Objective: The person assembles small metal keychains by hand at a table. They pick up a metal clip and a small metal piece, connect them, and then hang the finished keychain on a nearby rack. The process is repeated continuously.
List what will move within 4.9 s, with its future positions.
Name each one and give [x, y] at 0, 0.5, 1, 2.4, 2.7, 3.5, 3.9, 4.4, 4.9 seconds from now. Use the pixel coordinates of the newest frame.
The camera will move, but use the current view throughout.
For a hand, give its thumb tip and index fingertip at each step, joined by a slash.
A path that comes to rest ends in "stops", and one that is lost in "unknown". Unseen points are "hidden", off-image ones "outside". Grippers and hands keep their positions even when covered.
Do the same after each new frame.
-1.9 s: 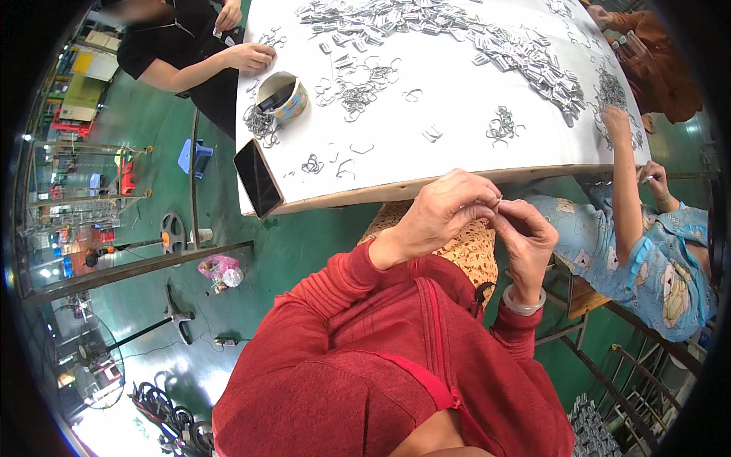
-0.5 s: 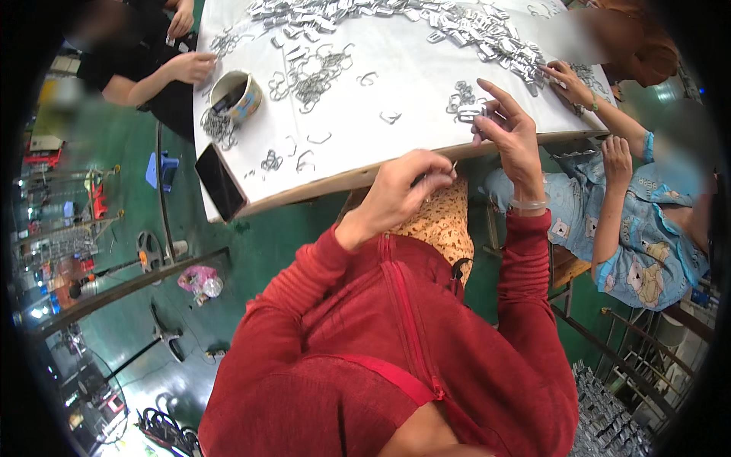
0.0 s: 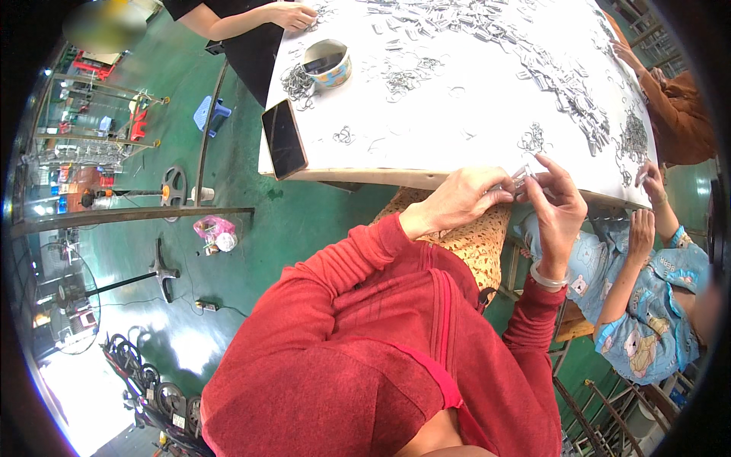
chain of linked metal clips: [503, 190] [495, 192] [497, 194] [493, 212] [491, 210] [515, 201] [508, 208] [518, 198] [498, 182]
silver metal clip: hidden hidden hidden hidden hidden hidden hidden [572, 107] [518, 164]
left hand: [507, 200]/[507, 190] [427, 100]/[425, 95] [421, 91]/[417, 87] [412, 77]/[411, 75] [405, 65]/[412, 59] [505, 207]/[512, 199] [500, 213]/[507, 206] [510, 214]/[514, 203] [492, 191]/[496, 181]
right hand: [530, 182]/[539, 157] [522, 193]/[522, 177] [522, 200]/[529, 180] [520, 215]/[529, 197] [517, 214]/[519, 201] [517, 209]/[520, 197] [572, 122]/[567, 121] [565, 109]/[568, 102] [515, 173]/[515, 140]

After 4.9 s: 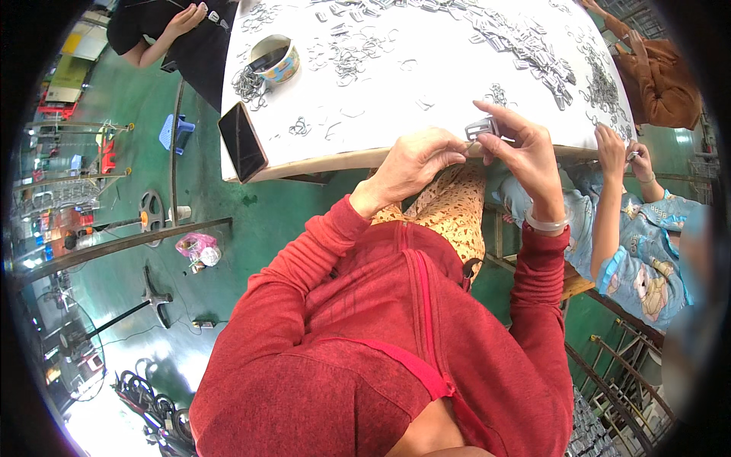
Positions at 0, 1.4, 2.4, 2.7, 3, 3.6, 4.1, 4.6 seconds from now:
chain of linked metal clips: [463, 151] [454, 161] [467, 177] [472, 182] [469, 173] [467, 152] stops
silver metal clip: hidden hidden hidden hidden [529, 63] [486, 136] hidden hidden
left hand: [458, 161]/[460, 150] [381, 38]/[381, 37] [463, 173]/[470, 168] [461, 184]/[472, 178] [461, 178]/[471, 171] [475, 160]/[468, 144] [427, 100]/[427, 86] [386, 36]/[385, 34]
right hand: [479, 139]/[475, 104] [480, 162]/[475, 143] [487, 174]/[485, 159] [534, 100]/[524, 82] [526, 78]/[524, 68] [491, 147]/[498, 131] [487, 160]/[494, 142] [488, 161]/[493, 145]

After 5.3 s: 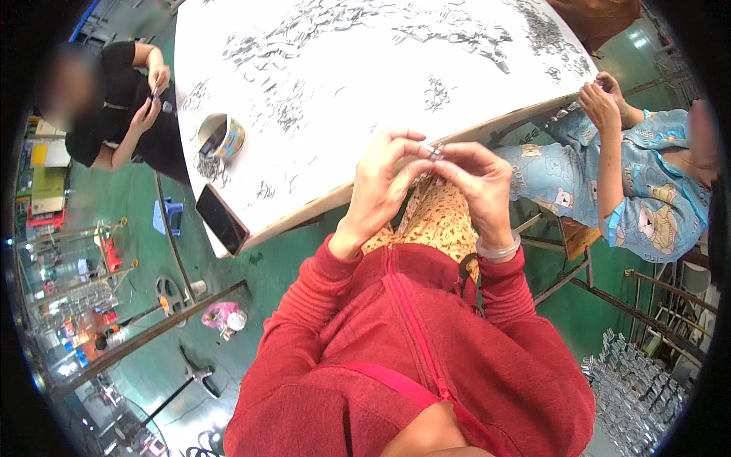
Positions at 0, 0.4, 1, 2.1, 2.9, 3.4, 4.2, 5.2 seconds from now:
chain of linked metal clips: [427, 171] [427, 178] [432, 161] [413, 162] [416, 181] [421, 181] [433, 153] [419, 179]
left hand: [426, 165]/[424, 157] [426, 179]/[428, 173] [424, 171]/[428, 160] [286, 110]/[284, 109] [293, 114]/[289, 108] [290, 103]/[289, 99] [424, 170]/[418, 160] [418, 191]/[415, 179]
right hand: [440, 164]/[439, 150] [505, 101]/[495, 94] [470, 100]/[467, 83] [441, 157]/[438, 138] [450, 168]/[449, 147] [456, 174]/[454, 152] [443, 164]/[443, 147] [493, 55]/[486, 41]

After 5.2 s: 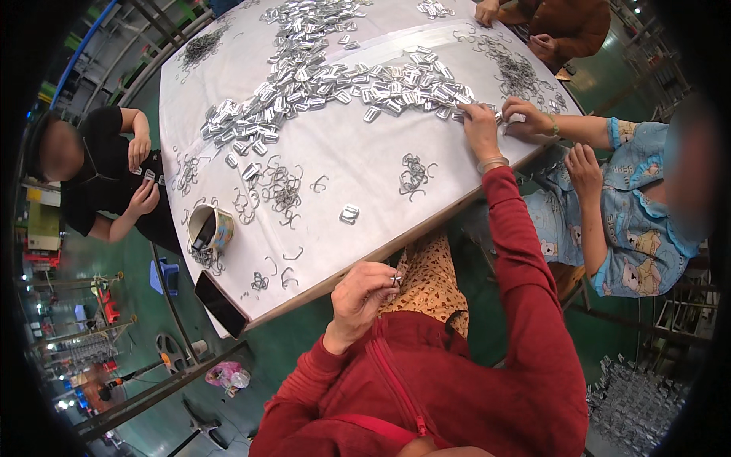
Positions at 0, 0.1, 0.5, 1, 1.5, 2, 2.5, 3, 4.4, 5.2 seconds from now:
chain of linked metal clips: [395, 280] [396, 282] [401, 261] [398, 261] [388, 277] [398, 283] [397, 296] [397, 289] [399, 275] [389, 275]
silver metal clip: [459, 113] [464, 111] [410, 225] [410, 246] hidden hidden hidden hidden hidden hidden
left hand: [396, 289]/[391, 282] [397, 288]/[392, 281] [398, 262]/[399, 257] [387, 268]/[371, 246] [258, 183]/[252, 184] [256, 196]/[254, 194] [256, 203]/[260, 196] [262, 186]/[261, 184] [390, 282]/[396, 276] [387, 272]/[390, 263]
right hand: [466, 115]/[457, 101] [463, 114]/[459, 102] [422, 226]/[412, 197] [422, 247]/[419, 236] [419, 264]/[412, 250] [427, 269]/[421, 257] [434, 287]/[428, 276] [430, 280]/[422, 267] [485, 153]/[484, 139] [410, 164]/[409, 152]

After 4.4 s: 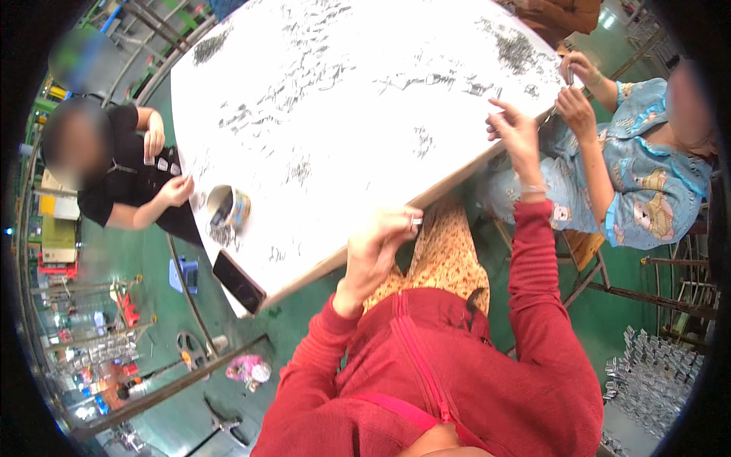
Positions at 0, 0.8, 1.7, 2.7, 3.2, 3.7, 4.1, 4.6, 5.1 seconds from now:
chain of linked metal clips: [413, 224] [405, 230] [399, 219] [400, 230] [396, 250] [398, 237] [400, 237] [399, 238] [392, 242]
left hand: [405, 233]/[410, 224] [402, 228]/[405, 217] [306, 181]/[303, 177] [272, 137]/[269, 137] [314, 174]/[319, 173] [341, 197]/[341, 193] [309, 168]/[299, 152] [280, 160]/[280, 150] [279, 174]/[278, 162]
right hand: [489, 116]/[487, 103] [418, 128]/[416, 118] [423, 205]/[421, 189] [426, 218]/[424, 199] [421, 235]/[415, 220] [420, 222]/[414, 209] [422, 221]/[415, 204] [422, 222]/[414, 206] [416, 226]/[407, 211]

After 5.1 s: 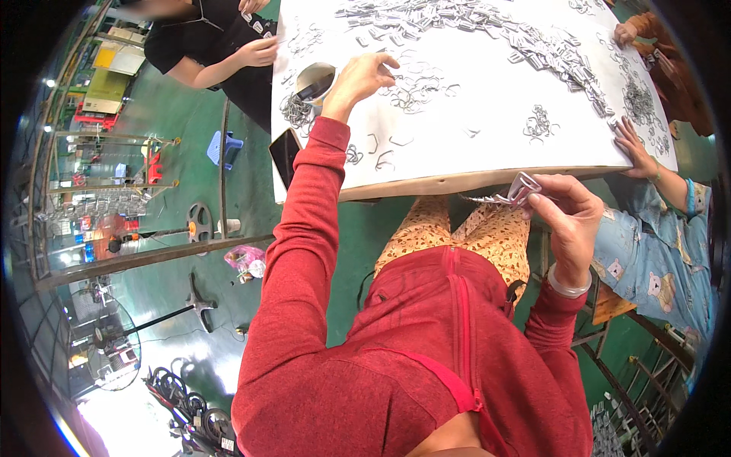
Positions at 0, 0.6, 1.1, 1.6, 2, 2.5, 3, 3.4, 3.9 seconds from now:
chain of linked metal clips: [503, 199] [498, 205] [496, 208] [497, 208] [508, 203] [625, 353] outside outside outside
small wire hook: hidden hidden [440, 112] [522, 174] hidden hidden hidden hidden hidden
left hand: [391, 79]/[394, 68] [395, 80]/[391, 75] [439, 110]/[435, 106] [515, 192]/[510, 181] [543, 177]/[539, 166] unknown

